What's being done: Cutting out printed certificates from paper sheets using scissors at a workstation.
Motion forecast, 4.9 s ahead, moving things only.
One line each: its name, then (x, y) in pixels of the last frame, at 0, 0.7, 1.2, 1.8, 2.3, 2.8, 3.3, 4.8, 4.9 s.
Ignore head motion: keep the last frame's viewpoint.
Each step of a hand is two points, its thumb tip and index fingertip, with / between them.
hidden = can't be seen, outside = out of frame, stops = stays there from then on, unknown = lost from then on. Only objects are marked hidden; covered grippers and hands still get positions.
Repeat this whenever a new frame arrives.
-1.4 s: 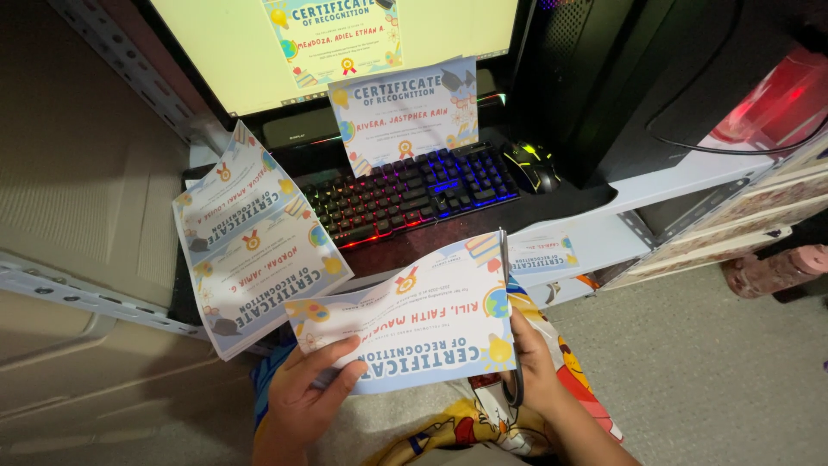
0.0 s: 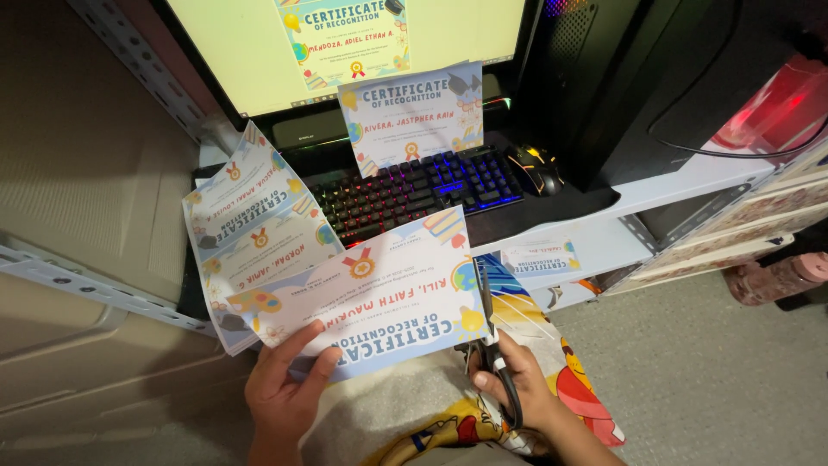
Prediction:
printed certificate for Rili, Faith: (367, 299) (372, 301) (373, 304) (374, 303) (374, 303) (374, 302) (373, 303) (384, 310) (384, 310)
left hand: (333, 354)/(314, 330) (337, 356)/(319, 332) (335, 357)/(318, 334) (336, 357)/(318, 334) (336, 358)/(320, 334) (336, 360)/(321, 336) (336, 358)/(318, 335) (343, 363)/(328, 341) (343, 363)/(328, 340)
right hand: (476, 373)/(467, 348) (471, 370)/(468, 349) (472, 372)/(471, 355) (473, 370)/(473, 353) (472, 369)/(471, 348) (472, 368)/(469, 342) (472, 370)/(470, 349) (473, 365)/(471, 324) (473, 364)/(472, 326)

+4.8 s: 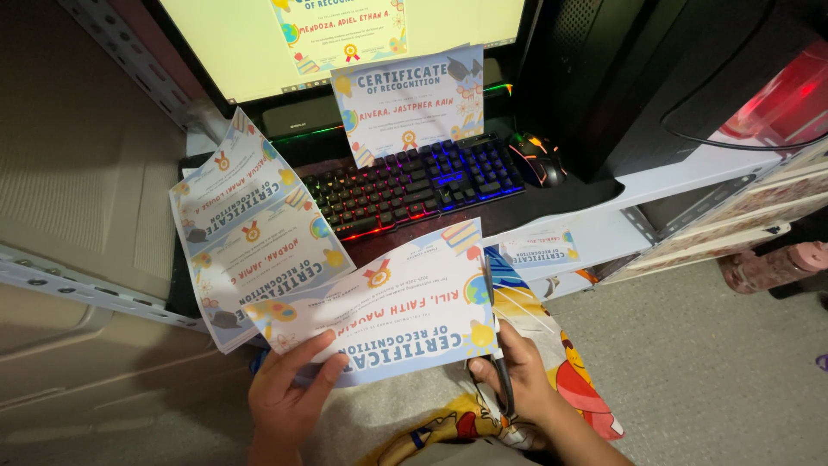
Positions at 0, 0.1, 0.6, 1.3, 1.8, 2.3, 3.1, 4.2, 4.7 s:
printed certificate for Rili, Faith: (382, 307) (382, 307) (383, 305) (387, 312) (387, 311) (388, 312) (393, 318) (395, 318) (418, 329)
black-handled scissors: (495, 338) (497, 338) (497, 339) (500, 336) (500, 336) (498, 335) (502, 331) (504, 314) (531, 274)
left hand: (340, 361)/(324, 339) (340, 361)/(324, 339) (341, 361)/(327, 337) (343, 364)/(330, 338) (345, 365)/(331, 339) (343, 364)/(331, 336) (347, 367)/(337, 339) (347, 364)/(339, 336) (359, 329)/(363, 301)
right hand: (474, 362)/(472, 320) (473, 361)/(472, 322) (472, 359)/(472, 326) (475, 360)/(477, 314) (474, 358)/(473, 314) (471, 364)/(474, 313) (478, 354)/(477, 307) (484, 345)/(487, 304) (515, 315)/(498, 282)

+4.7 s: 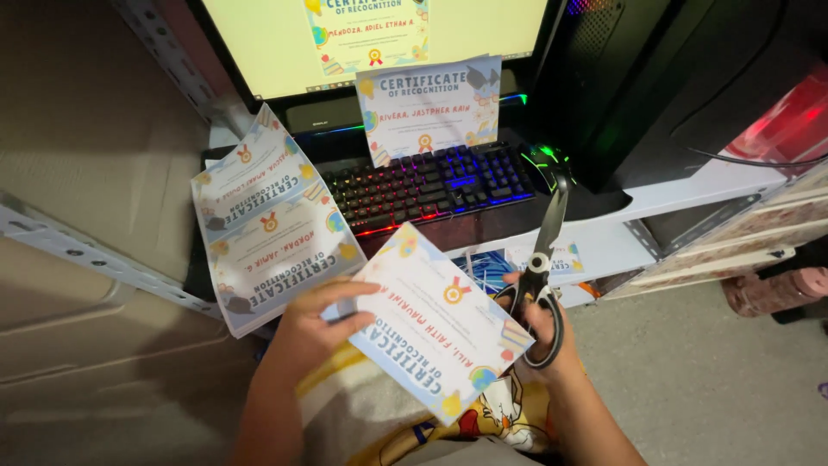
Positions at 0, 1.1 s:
printed certificate for Rili, Faith: (427, 321) (349, 224)
black-handled scissors: (538, 274) (482, 347)
left hand: (370, 318)/(375, 292) (353, 294)/(332, 255)
right hand: (521, 312)/(506, 281) (485, 392)/(459, 352)

